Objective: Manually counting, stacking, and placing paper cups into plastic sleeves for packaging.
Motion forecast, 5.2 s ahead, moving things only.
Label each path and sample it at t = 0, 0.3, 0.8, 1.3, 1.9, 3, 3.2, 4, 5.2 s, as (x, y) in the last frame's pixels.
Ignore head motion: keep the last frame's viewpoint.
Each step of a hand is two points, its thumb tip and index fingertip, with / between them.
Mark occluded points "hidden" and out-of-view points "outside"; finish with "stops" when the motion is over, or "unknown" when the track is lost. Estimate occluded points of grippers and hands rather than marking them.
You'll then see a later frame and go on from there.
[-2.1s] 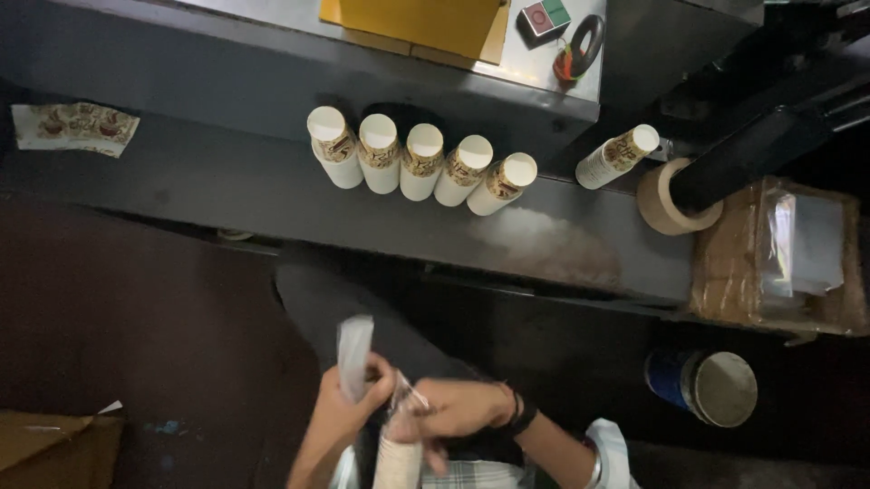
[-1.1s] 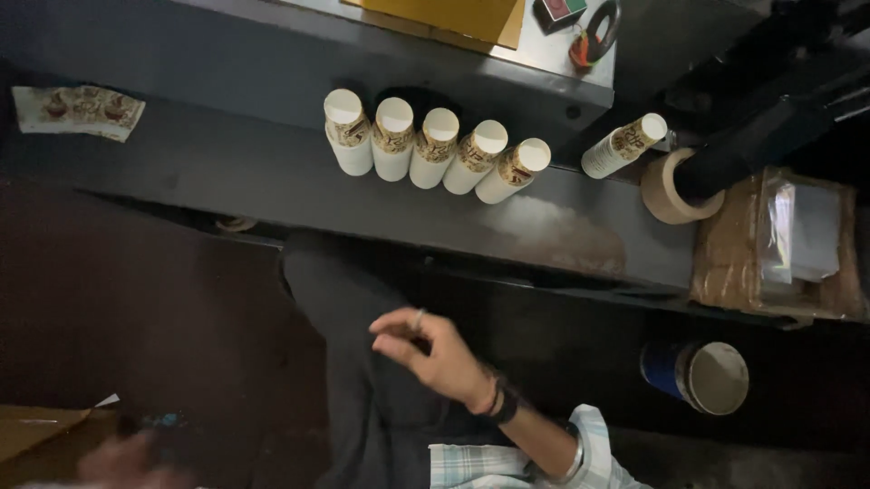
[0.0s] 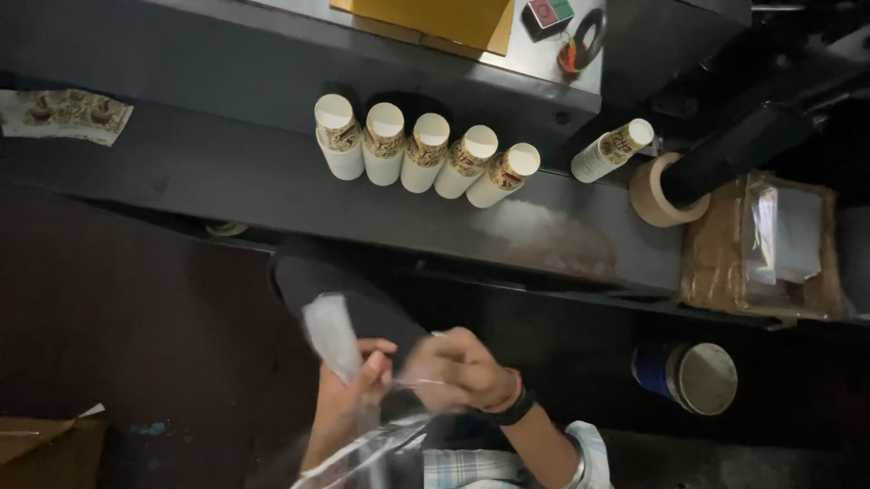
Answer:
bundle of clear plastic sleeves: (340, 356) (341, 372) (376, 367) (434, 280) (427, 316) hidden hidden (379, 342) (369, 363)
stack of paper cups: (503, 175) (503, 175) (503, 175) (503, 175) (468, 298) outside hidden hidden hidden
clear plastic sleeve: (370, 441) (277, 361) (314, 369) (531, 310) (472, 312) outside hidden hidden hidden
left hand: (386, 354)/(395, 351) (383, 349)/(385, 340) (401, 357)/(403, 361) (478, 273)/(479, 276) (436, 274)/(441, 278) (272, 487)/(269, 462) outside (400, 343)/(394, 325) (394, 358)/(396, 363)
right hand: (463, 354)/(437, 352) (408, 335)/(388, 324) (419, 368)/(424, 376) (520, 243)/(519, 243) (464, 259)/(478, 246) (376, 344)/(365, 322) (387, 320)/(373, 310) (413, 320)/(416, 324) (406, 370)/(411, 374)

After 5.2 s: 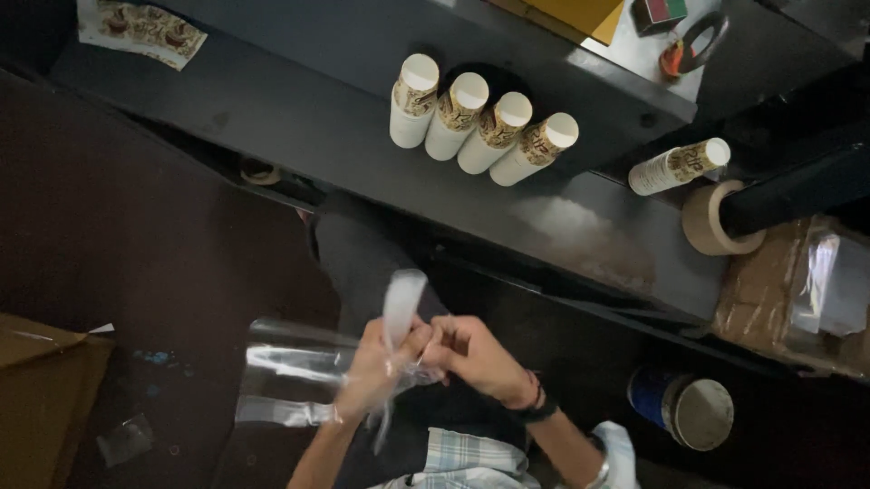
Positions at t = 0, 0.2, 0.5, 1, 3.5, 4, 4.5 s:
bundle of clear plastic sleeves: (397, 340) (444, 377) (436, 252) (454, 250) (400, 181) (384, 178) (294, 243)
stack of paper cups: (533, 149) (533, 149) (533, 149) (513, 197) hidden hidden hidden
tall stack of paper cups: hidden hidden hidden hidden hidden outside (391, 292)
clear plastic sleeve: (319, 374) (353, 404) (472, 324) (518, 196) hidden hidden hidden
left hand: (423, 339)/(423, 344) (437, 393)/(439, 379) (490, 262)/(494, 265) (474, 212)/(476, 215) (430, 159)/(415, 134) (415, 155)/(407, 132) (321, 228)/(345, 208)
right hand: (434, 353)/(436, 358) (446, 399)/(430, 378) (538, 234)/(536, 236) (511, 202)/(515, 180) unknown

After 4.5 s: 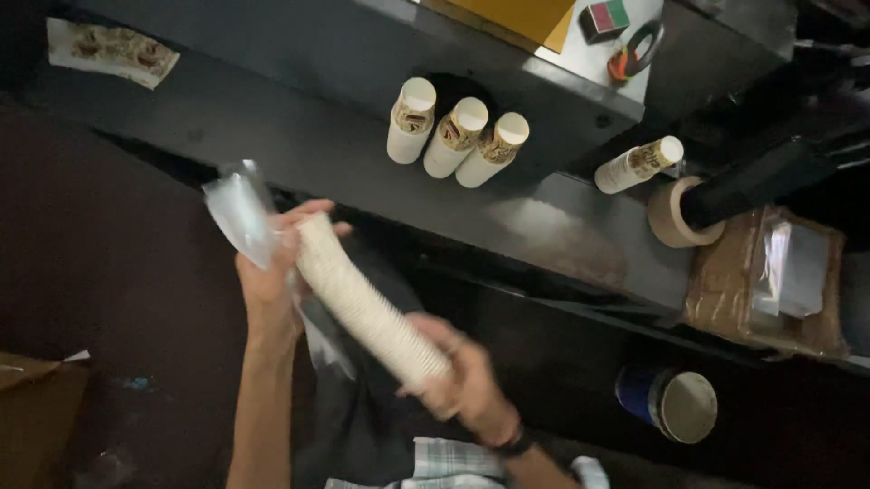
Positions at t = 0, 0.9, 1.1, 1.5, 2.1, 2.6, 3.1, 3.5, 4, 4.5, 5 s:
bundle of clear plastic sleeves: (269, 258) (416, 328) (383, 342) (366, 337) stops
tall stack of paper cups: (370, 306) (603, 235) (642, 200) (596, 143) (601, 135) (659, 147) (573, 190) (581, 182) (576, 185) (566, 183) (566, 183)
short stack of paper cups: hidden hidden hidden hidden hidden hidden hidden hidden hidden (643, 167) (667, 156)
left hand: (297, 243)/(321, 222) (440, 289)/(450, 313) (410, 308)/(422, 307) (391, 306)/(405, 322) stops
right hand: (427, 384)/(417, 325) (466, 287)/(477, 258) (510, 235)/(536, 196) (532, 175)/(570, 156) (536, 167)/(572, 137) (619, 176)/(711, 149) (539, 207)/(564, 195) (550, 203)/(582, 187) (562, 197)/(607, 166) (604, 181)/(663, 152) (624, 171)/(660, 161)

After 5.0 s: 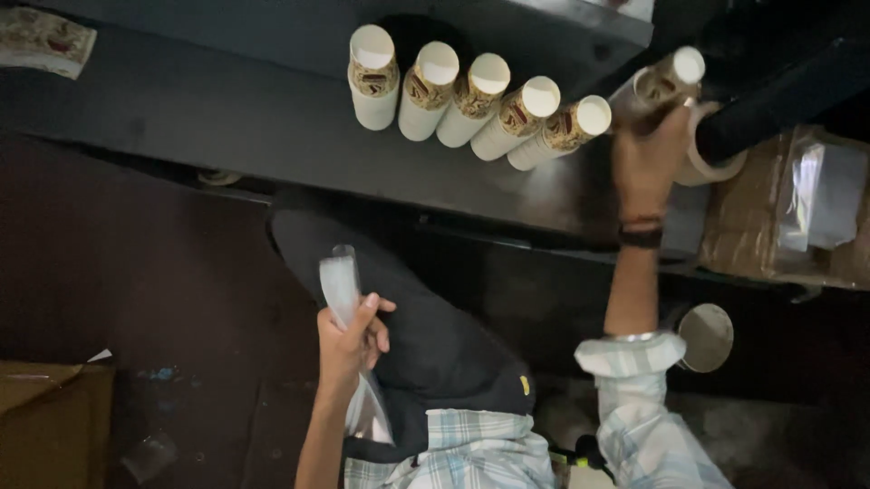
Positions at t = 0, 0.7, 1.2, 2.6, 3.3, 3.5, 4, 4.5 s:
bundle of clear plastic sleeves: (349, 333) (409, 311) (378, 319) (463, 377) (480, 222) (450, 260) (379, 311) (319, 358)
tall stack of paper cups: (560, 133) (560, 133) (560, 133) (560, 133) (539, 161) (522, 207) (390, 411) (385, 394)
clear plastic sleeve: hidden hidden (427, 289) (482, 359) (582, 108) (536, 200) (396, 398) (381, 388)
left hand: (371, 296)/(388, 310) (414, 327)/(388, 279) (402, 308)/(402, 309) (432, 396)/(452, 380) (506, 178)/(507, 180) (473, 219)/(477, 222) (419, 317)/(418, 313) (357, 356)/(358, 348)
right hand: (620, 103)/(661, 85) (421, 306)/(425, 306) (440, 266)/(440, 271) (470, 400)/(453, 382) (552, 155)/(549, 145) (506, 206)/(511, 183) (433, 380)/(409, 377) (391, 284)/(366, 289)

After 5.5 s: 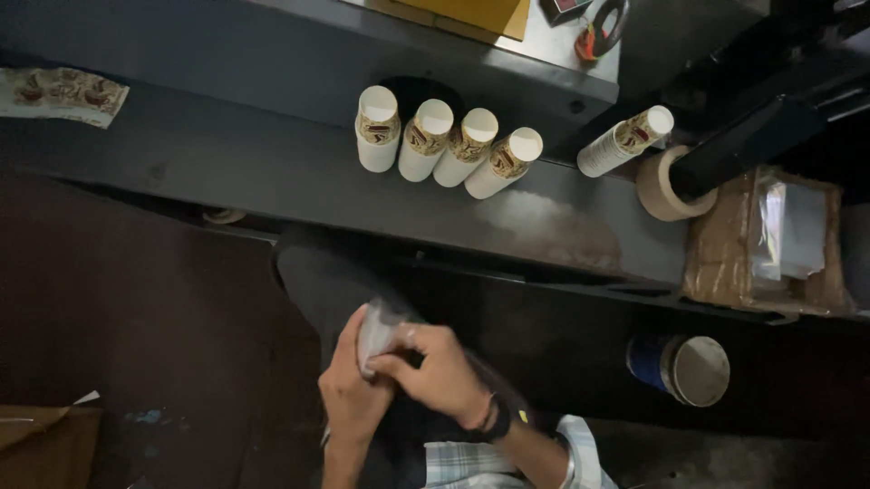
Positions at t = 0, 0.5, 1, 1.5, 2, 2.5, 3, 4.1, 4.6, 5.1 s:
bundle of clear plastic sleeves: (374, 346) (356, 376) (354, 366) (350, 369) (410, 376) (448, 221) (432, 276) (358, 377) (346, 389) (358, 375)
stack of paper cups: (504, 163) (504, 163) (504, 163) (504, 163) (504, 163) (504, 163) (483, 220) (401, 415) (414, 432) hidden
clear plastic sleeve: hidden (402, 347) (429, 400) (303, 420) (338, 402) (500, 232) (481, 247) (400, 397) (414, 431) hidden
left hand: (391, 349)/(363, 308) (388, 360)/(387, 364) (384, 346)/(393, 351) (368, 357)/(380, 360) (420, 391)/(425, 385) (500, 192)/(502, 191) (452, 229)/(455, 232) (392, 386)/(387, 348) (373, 413)/(381, 378) unknown
right hand: (374, 361)/(375, 353) (407, 330)/(410, 335) (444, 343)/(436, 350) (414, 316)/(408, 326) (422, 391)/(421, 392) (540, 154)/(538, 146) (494, 220)/(497, 207) (408, 326)/(397, 348) (377, 401)/(356, 377) (430, 173)/(496, 117)

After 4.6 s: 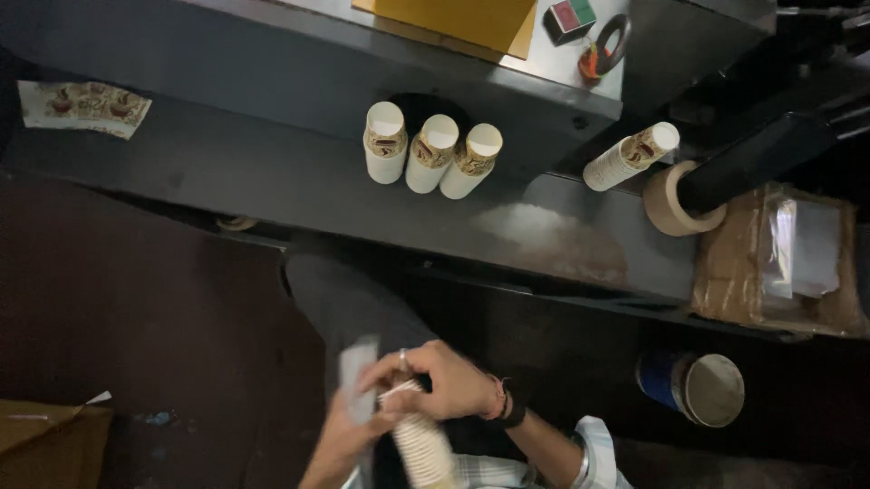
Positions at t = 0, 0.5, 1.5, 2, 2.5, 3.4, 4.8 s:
bundle of clear plastic sleeves: (357, 391) (370, 379) (399, 350) (400, 347) (383, 343) (373, 341) (437, 217)
stack of paper cups: (470, 162) (481, 153) (473, 183) stops
clear plastic sleeve: hidden hidden hidden hidden (434, 343) (331, 384) (549, 198)
right hand: (389, 404)/(368, 379) (450, 184)/(516, 132) (421, 297)/(422, 268) (417, 301)/(426, 272) (481, 305)/(477, 312) (426, 309)/(416, 310) (516, 153)/(526, 139)

